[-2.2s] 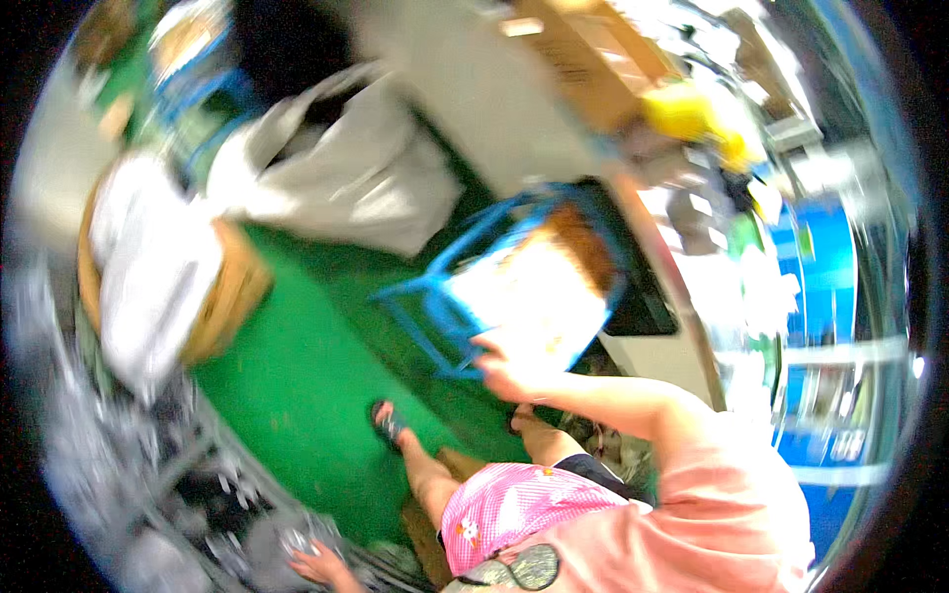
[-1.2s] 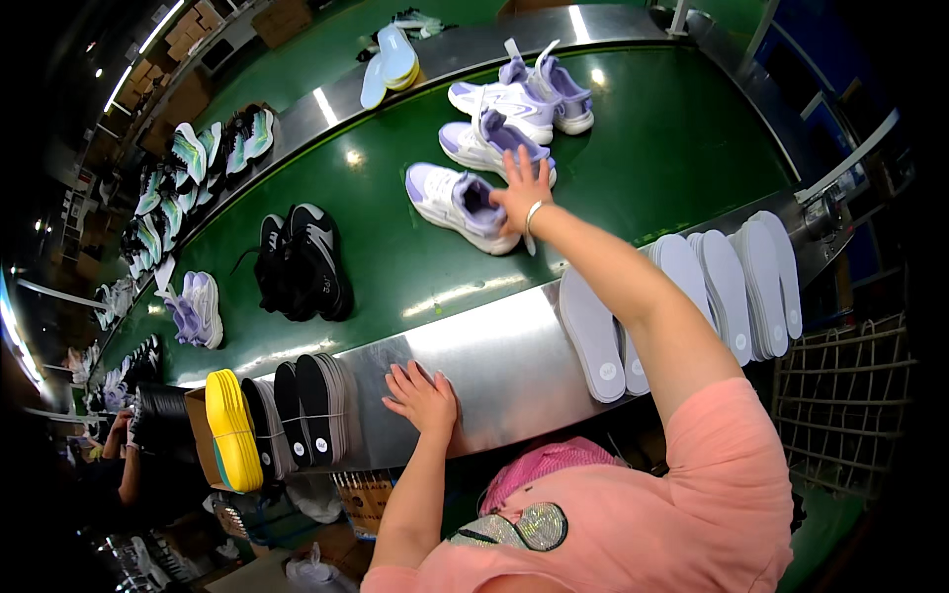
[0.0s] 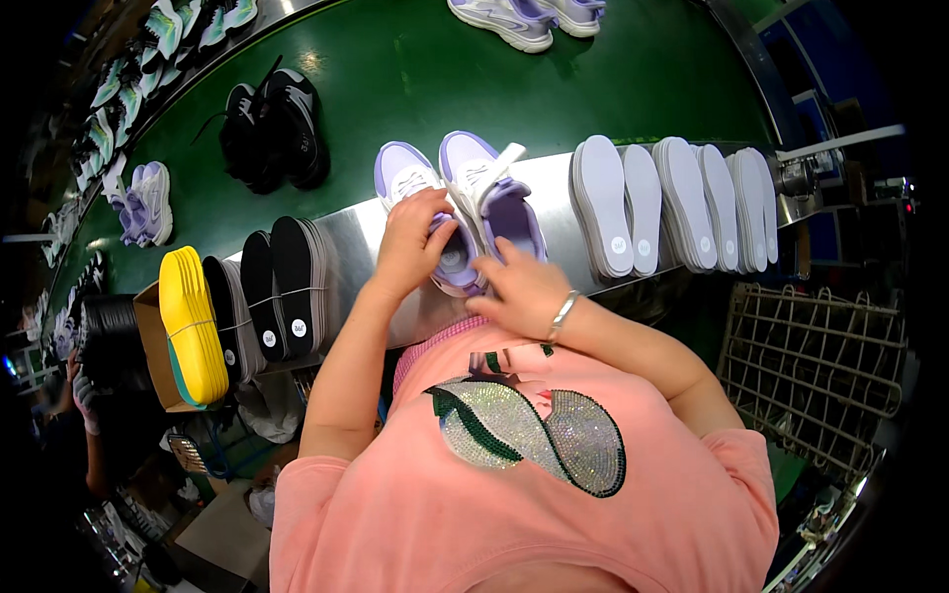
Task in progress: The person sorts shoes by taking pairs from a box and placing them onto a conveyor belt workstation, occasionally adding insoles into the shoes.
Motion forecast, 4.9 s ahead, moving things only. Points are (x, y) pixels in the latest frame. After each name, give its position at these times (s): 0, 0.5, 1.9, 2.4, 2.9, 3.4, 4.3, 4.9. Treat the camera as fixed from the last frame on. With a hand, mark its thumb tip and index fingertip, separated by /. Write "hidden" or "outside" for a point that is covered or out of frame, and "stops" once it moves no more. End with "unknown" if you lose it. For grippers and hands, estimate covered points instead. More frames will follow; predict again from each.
white and purple sneaker: (494, 200) (500, 214) (506, 207) (506, 207) (507, 211) (504, 202) (511, 205) (515, 206)
light grey insole: hidden hidden (778, 212) (765, 169) (604, 270) (540, 231) hidden hidden
left hand: (457, 228)/(451, 203) (494, 169)/(489, 166) (229, 211)/(230, 210) (175, 254)/(158, 248) (523, 184)/(509, 167) (525, 184)/(509, 172) (526, 181)/(511, 168) (535, 204)/(515, 165)
right hand: (482, 292)/(490, 270) (512, 170)/(506, 178) (742, 210)/(753, 199) (759, 193)/(774, 191) (597, 279)/(602, 288) (551, 253)/(559, 236) (542, 244)/(542, 238) (571, 281)/(572, 274)

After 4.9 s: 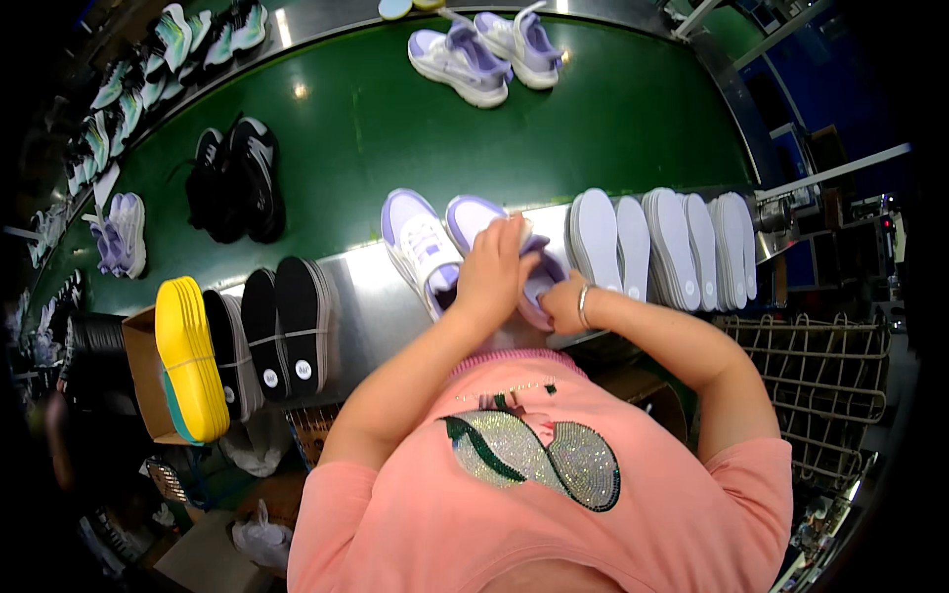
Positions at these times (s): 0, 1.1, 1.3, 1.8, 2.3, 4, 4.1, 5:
white and purple sneaker: (509, 259) (357, 124) stops
white and purple sneaker: (458, 67) (471, 69) (482, 57) (519, 80) (512, 80) (479, 238) (488, 241) (482, 254)
white and purple sneaker: (520, 47) (522, 42) (515, 37) (558, 58) (559, 65) (543, 206) (550, 214) (555, 221)
bundle of yellow and green insoles: (188, 360) (188, 360) (203, 365) (203, 347) (173, 135) (518, 12) stops
left hand: (530, 260)/(516, 227) (248, 263)/(206, 251) (196, 385)/(169, 400) (216, 377)/(168, 351) (120, 163)/(142, 144) (534, 449)/(582, 410) (498, 285)/(474, 262) (449, 191)/(451, 197)
right hand: (555, 323)/(554, 317) (529, 93)/(525, 69) (532, 82)/(533, 61) (555, 117)/(563, 100) (534, 128)/(541, 116) (520, 296)/(530, 283) (529, 304)/(530, 284) (485, 230)/(476, 217)

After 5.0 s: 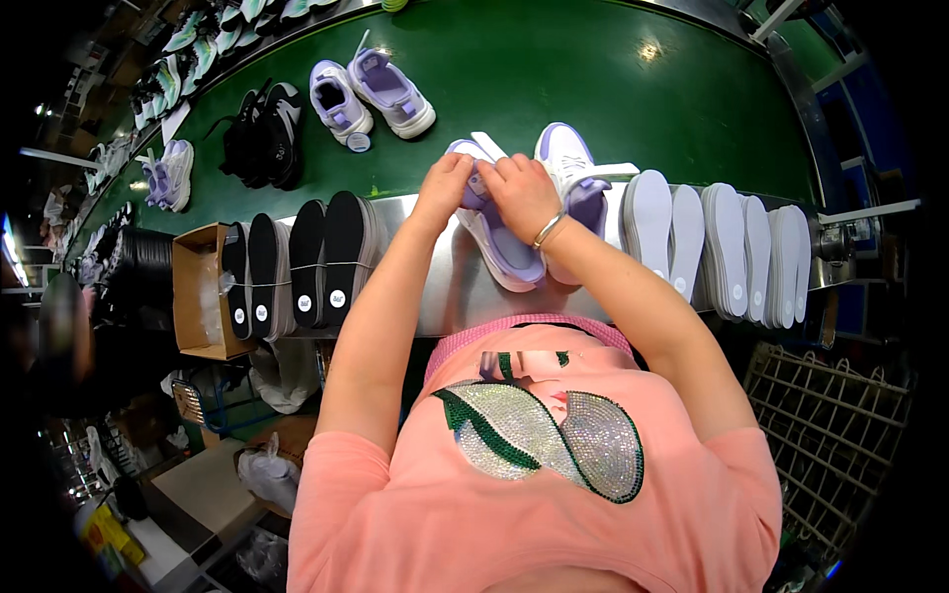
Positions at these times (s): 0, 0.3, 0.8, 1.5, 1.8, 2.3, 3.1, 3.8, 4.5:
light grey insole: (725, 249) (725, 249) (725, 249) (723, 238) (733, 239) (583, 253) hidden hidden hidden
left hand: (471, 156)/(477, 164) (462, 158)/(464, 158) (452, 192)/(450, 187) (467, 239)/(453, 224) (486, 204)/(468, 182) (485, 184)/(484, 188) (491, 220)/(483, 194) (486, 218)/(481, 196) (484, 313)/(481, 286)
right hand: (499, 195)/(490, 180) (487, 184)/(486, 183) (652, 195)/(645, 187) (719, 248)/(731, 237) (729, 247)/(742, 245) (544, 265)/(546, 262) (515, 251)/(518, 248) (521, 270)/(518, 261) (657, 197)/(651, 179)

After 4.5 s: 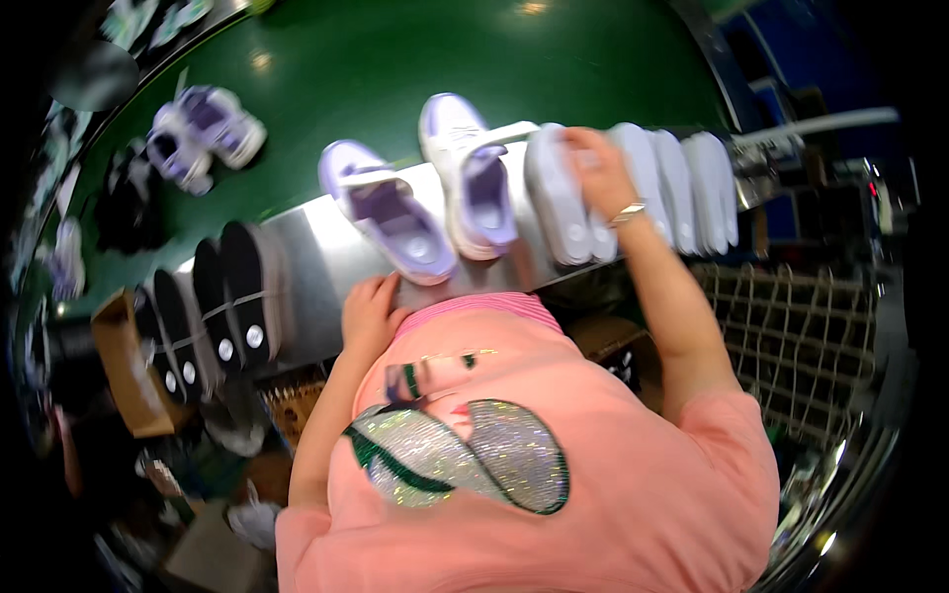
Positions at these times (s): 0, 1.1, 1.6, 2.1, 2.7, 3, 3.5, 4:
white and purple sneaker: (469, 175) (469, 175) (469, 175) (469, 175) (482, 178) (480, 187) (487, 194) (490, 194)
light grey insole: (712, 190) (717, 189) (708, 147) (588, 160) (588, 237) (563, 229) (524, 201) hidden
left hand: (405, 308)/(395, 280) (151, 330)/(131, 344) (128, 326)/(108, 330) (103, 336)/(90, 353) (500, 170)/(498, 135) (488, 139)/(474, 133) (471, 151)/(458, 146) (481, 152)/(467, 145)
right hand: (570, 157)/(562, 139) (700, 191)/(715, 192) (706, 166)/(713, 165) (622, 192)/(614, 181) (580, 250)/(569, 244) (540, 232)/(537, 232) (543, 257)/(550, 238) (505, 229)/(507, 226)

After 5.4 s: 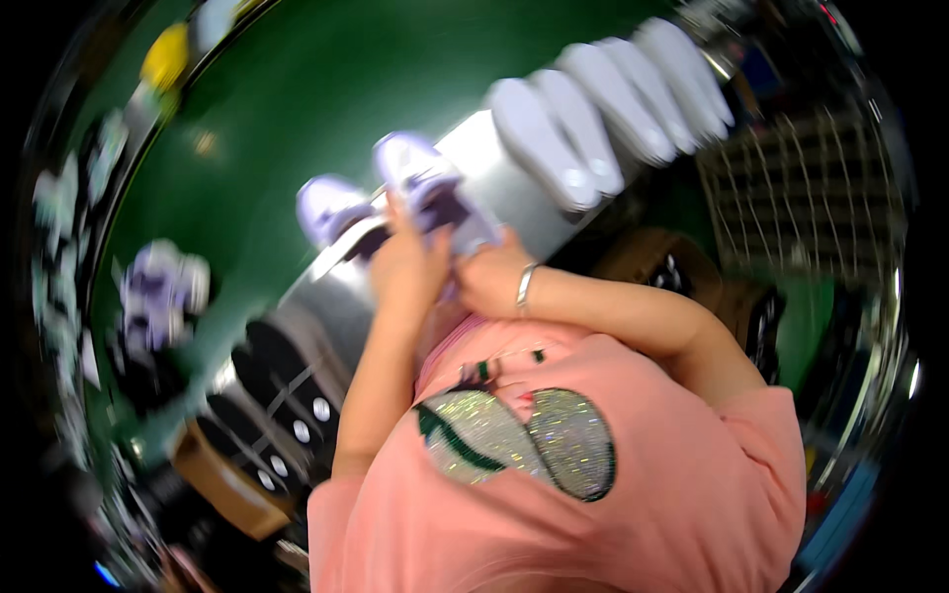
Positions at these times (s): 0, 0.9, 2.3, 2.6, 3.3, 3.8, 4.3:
white and purple sneaker: (350, 225) (218, 188) stops
white and purple sneaker: (434, 196) (274, 171) stops
black and grey sneaker: hidden hidden (600, 157) (426, 198) (439, 206) (423, 164) (298, 119)
black and grey sneaker: hidden hidden (654, 162) (478, 162) (493, 174) (483, 145) (358, 83)
left hand: (439, 233)/(380, 196) (447, 196)/(396, 176) (529, 206)/(462, 163) (472, 232)/(406, 195) (434, 146)/(422, 147) (395, 102)/(384, 94) (396, 171)/(377, 149)
right hand: (468, 293)/(469, 280) (603, 355)/(608, 353) (677, 268)/(685, 258) (495, 266)/(504, 247) (480, 129)/(479, 128) (445, 87)/(446, 85) (558, 149)/(550, 137)

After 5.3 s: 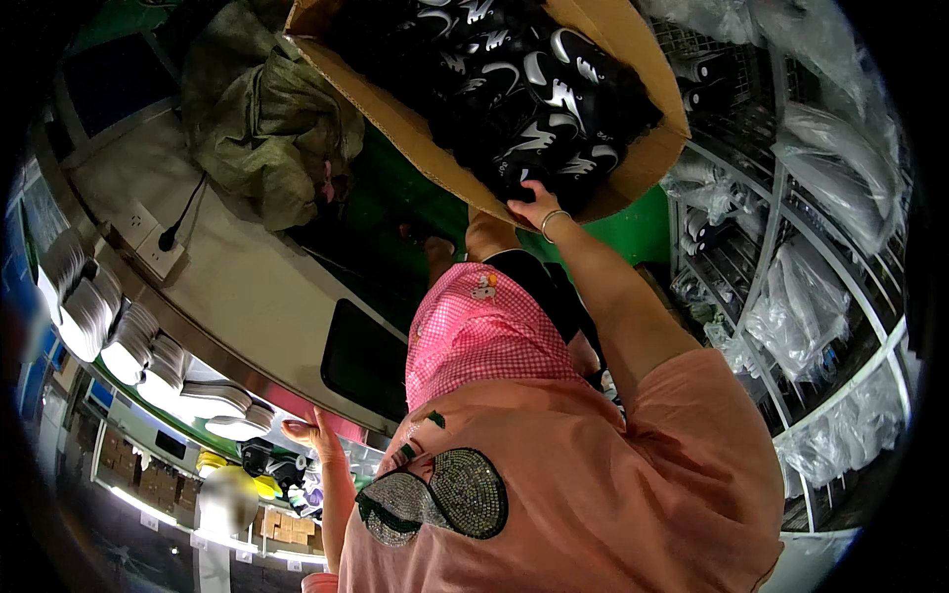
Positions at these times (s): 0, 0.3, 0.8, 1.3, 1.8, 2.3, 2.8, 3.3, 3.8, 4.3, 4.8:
black and grey sneaker: (531, 153) (531, 144) (499, 148) (265, 493) (326, 479) (322, 439) (314, 395) (307, 373) (204, 387) (204, 387) hidden
black and grey sneaker: (584, 172) (584, 166) (551, 161) (209, 502) (292, 487) (279, 421) (270, 384) (248, 333) (174, 353) (174, 353) hidden
left hand: (314, 407)/(281, 419) (316, 411)/(281, 421) (321, 393)/(288, 409) (303, 498)/(278, 478) (348, 478)/(325, 486) (302, 481)/(299, 477) (292, 480)/(292, 471) (307, 485)/(300, 487) (312, 453)/(308, 449) (279, 404)/(270, 404) (307, 403)/(268, 424)
right hand: (508, 200)/(527, 182) (492, 173)/(509, 175) (519, 185)/(522, 198) (305, 509)/(295, 505) (318, 486)/(303, 488) (269, 467)/(266, 457) (276, 473)/(266, 464) (288, 444)/(279, 438) (208, 460)/(201, 452) (441, 63)/(433, 57) (620, 171)/(622, 161)

